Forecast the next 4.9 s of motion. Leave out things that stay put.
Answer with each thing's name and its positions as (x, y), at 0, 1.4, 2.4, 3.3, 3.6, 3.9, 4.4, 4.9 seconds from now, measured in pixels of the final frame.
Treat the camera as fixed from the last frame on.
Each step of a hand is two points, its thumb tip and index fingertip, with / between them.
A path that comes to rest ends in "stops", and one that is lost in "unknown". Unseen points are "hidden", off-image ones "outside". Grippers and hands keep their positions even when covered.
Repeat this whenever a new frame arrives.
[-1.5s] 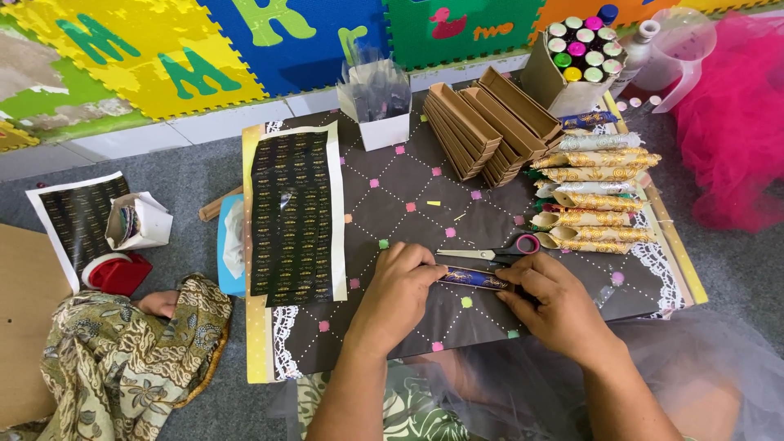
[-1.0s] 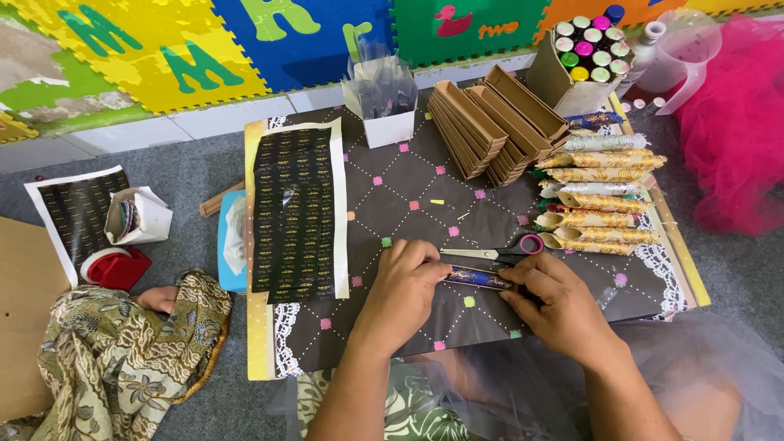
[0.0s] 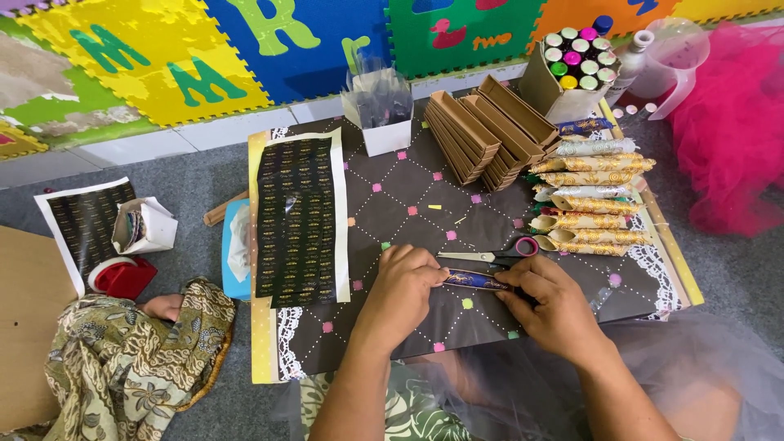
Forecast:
narrow cardboard tray with blue cone: (473, 281) (464, 279) (465, 274) (462, 269) (459, 267) stops
left hand: (439, 277)/(446, 281) (438, 286)/(447, 266) (425, 278)/(441, 256) (409, 237)/(411, 211) (344, 135)/(356, 116) (374, 109)/(375, 71) (381, 100)/(377, 88) (382, 77)/(375, 75)
right hand: (501, 291)/(498, 277) (499, 300)/(508, 280) (511, 295)/(515, 275) (516, 282)/(516, 267) (514, 285)/(514, 270) (512, 282)/(510, 269) (508, 284)/(509, 272) (508, 288)/(509, 273)

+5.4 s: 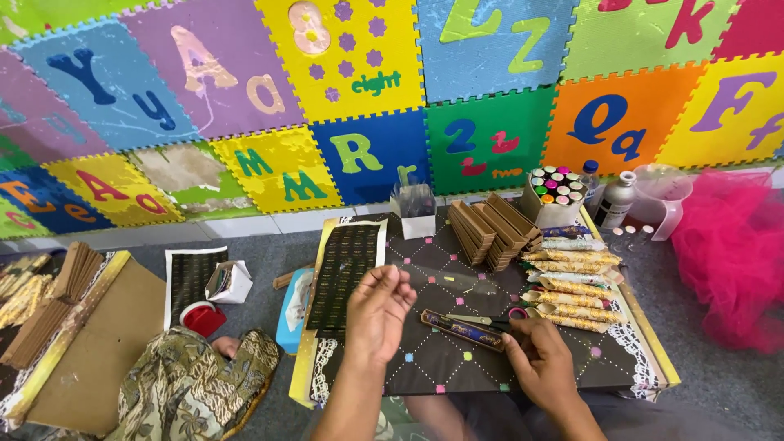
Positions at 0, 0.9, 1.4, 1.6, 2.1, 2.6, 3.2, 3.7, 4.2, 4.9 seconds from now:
clear plastic lid: (448, 281) (485, 342) (471, 326) (467, 324) (459, 325) (461, 328) stops
left hand: (395, 274)/(391, 272) (437, 340)/(434, 335) (439, 312)/(433, 291) (440, 313)/(437, 299) (423, 310)/(430, 301) (427, 314)/(432, 305) (427, 315)/(432, 305) (429, 317)/(429, 306) (430, 317)/(432, 308) (434, 320)/(436, 312)
right hand: (507, 339)/(511, 329) (519, 362)/(521, 340) (504, 345)/(504, 331) (493, 347)/(499, 333) stops

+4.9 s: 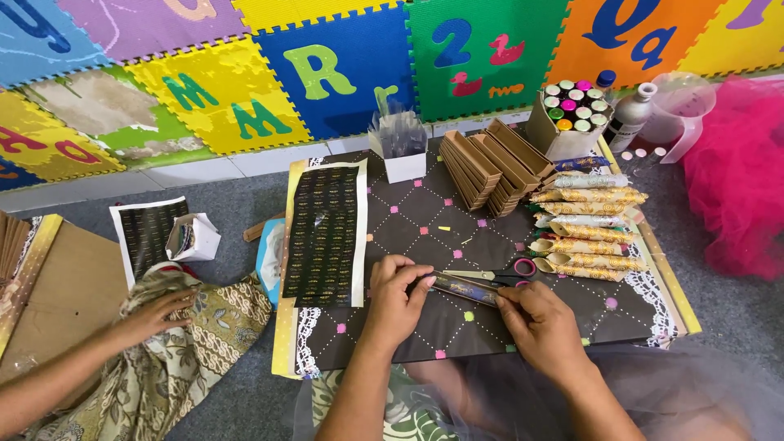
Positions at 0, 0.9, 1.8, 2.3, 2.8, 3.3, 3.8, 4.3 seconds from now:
left hand: (431, 279)/(432, 269) (430, 280)/(433, 269) (447, 297)/(451, 288) (447, 300)/(463, 295) (445, 299)/(461, 297) stops

